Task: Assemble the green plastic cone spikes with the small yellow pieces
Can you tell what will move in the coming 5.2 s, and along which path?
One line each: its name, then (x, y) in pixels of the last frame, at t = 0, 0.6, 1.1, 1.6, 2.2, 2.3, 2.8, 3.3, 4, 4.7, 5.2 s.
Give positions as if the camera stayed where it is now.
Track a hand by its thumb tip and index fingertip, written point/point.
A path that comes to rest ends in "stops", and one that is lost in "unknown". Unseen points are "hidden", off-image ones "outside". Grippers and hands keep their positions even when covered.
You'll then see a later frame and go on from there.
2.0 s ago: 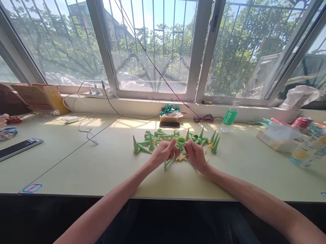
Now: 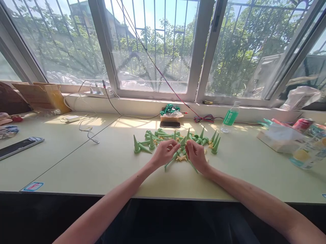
green plastic cone spike: (183, 142) (179, 148) (180, 145) (182, 143) (178, 147) (177, 149) (177, 147) (179, 141) (181, 138) (178, 144) (179, 148)
left hand: (181, 144)/(179, 150) (181, 144)/(175, 155) (184, 153)/(180, 151) (183, 150)/(181, 148) (176, 137)/(177, 158) (177, 138)/(176, 159) (178, 140)/(174, 152) (182, 147)/(179, 147) (181, 144)/(174, 149) (178, 139)/(176, 153) (181, 144)/(177, 152)
right hand: (188, 142)/(188, 152) (184, 145)/(183, 150) (186, 144)/(187, 152) (188, 143)/(187, 155) (184, 146)/(185, 153) (183, 147)/(184, 153) (182, 147)/(181, 149) (183, 146)/(184, 153) (185, 143)/(185, 152) (180, 147)/(180, 149) (184, 145)/(183, 150)

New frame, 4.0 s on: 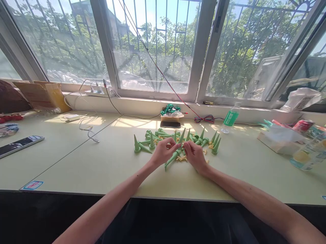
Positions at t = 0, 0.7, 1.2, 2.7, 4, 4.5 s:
green plastic cone spike: (181, 138) (178, 144) (179, 148) (180, 157) (181, 174) (181, 172)
left hand: (182, 145)/(174, 149) (179, 139)/(176, 154) (182, 144)/(177, 152) (178, 137)/(178, 155) (177, 138)/(177, 151) (177, 138)/(178, 152)
right hand: (185, 143)/(185, 152) (180, 147)/(180, 149) (184, 145)/(183, 150) (184, 146)/(186, 153) (173, 181)/(178, 176) (171, 176)/(175, 173)

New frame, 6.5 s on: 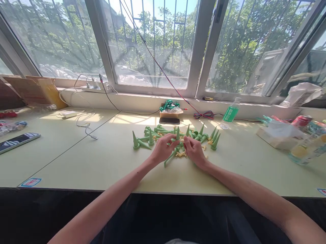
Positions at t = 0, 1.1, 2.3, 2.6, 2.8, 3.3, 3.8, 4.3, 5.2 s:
left hand: (180, 141)/(179, 141) (177, 136)/(176, 144) (182, 144)/(179, 138) (177, 135)/(179, 149) (177, 135)/(179, 150) (183, 147)/(183, 143) (180, 142)/(177, 140) (177, 134)/(175, 148) (182, 146)/(176, 147)

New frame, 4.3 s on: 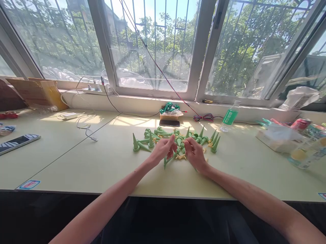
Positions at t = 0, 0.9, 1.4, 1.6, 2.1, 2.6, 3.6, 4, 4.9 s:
left hand: (177, 136)/(175, 150) (182, 148)/(176, 150) (181, 143)/(178, 142) (178, 137)/(176, 152) (178, 138)/(180, 153) (182, 147)/(180, 153) (178, 139)/(177, 154) (181, 146)/(178, 151) (177, 137)/(178, 151)

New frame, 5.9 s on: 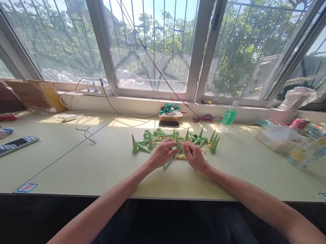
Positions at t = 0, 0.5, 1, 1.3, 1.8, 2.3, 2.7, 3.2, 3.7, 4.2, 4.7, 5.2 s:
left hand: (180, 150)/(183, 146) (179, 141)/(177, 150) (181, 148)/(178, 156) (182, 151)/(178, 152) (181, 150)/(181, 152) (182, 149)/(180, 156) (180, 146)/(179, 154) (183, 149)/(180, 154) (181, 146)/(178, 153) (181, 146)/(179, 142) (182, 149)/(182, 147) (181, 150)/(181, 150)

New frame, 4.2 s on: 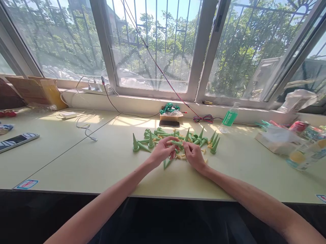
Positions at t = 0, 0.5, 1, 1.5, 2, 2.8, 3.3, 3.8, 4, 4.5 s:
green plastic cone spike: (177, 144) (176, 146) (176, 148) (177, 149) (176, 148) (173, 145) (161, 132) (157, 148) stops
left hand: (181, 145)/(179, 142) (182, 149)/(182, 146) (181, 149)/(181, 150) (181, 150)/(181, 152) (181, 149)/(181, 152) (179, 146)/(179, 146) (169, 133)/(158, 143) (163, 143)/(151, 150) (163, 144)/(152, 150) (163, 148)/(156, 151)
right hand: (183, 142)/(189, 153) (183, 143)/(186, 154) (183, 143)/(185, 156) (183, 144)/(185, 157) (183, 144)/(185, 157) (185, 142)/(185, 154) (190, 137)/(186, 147) (185, 142)/(183, 152) (184, 143)/(183, 152) (189, 139)/(186, 145)

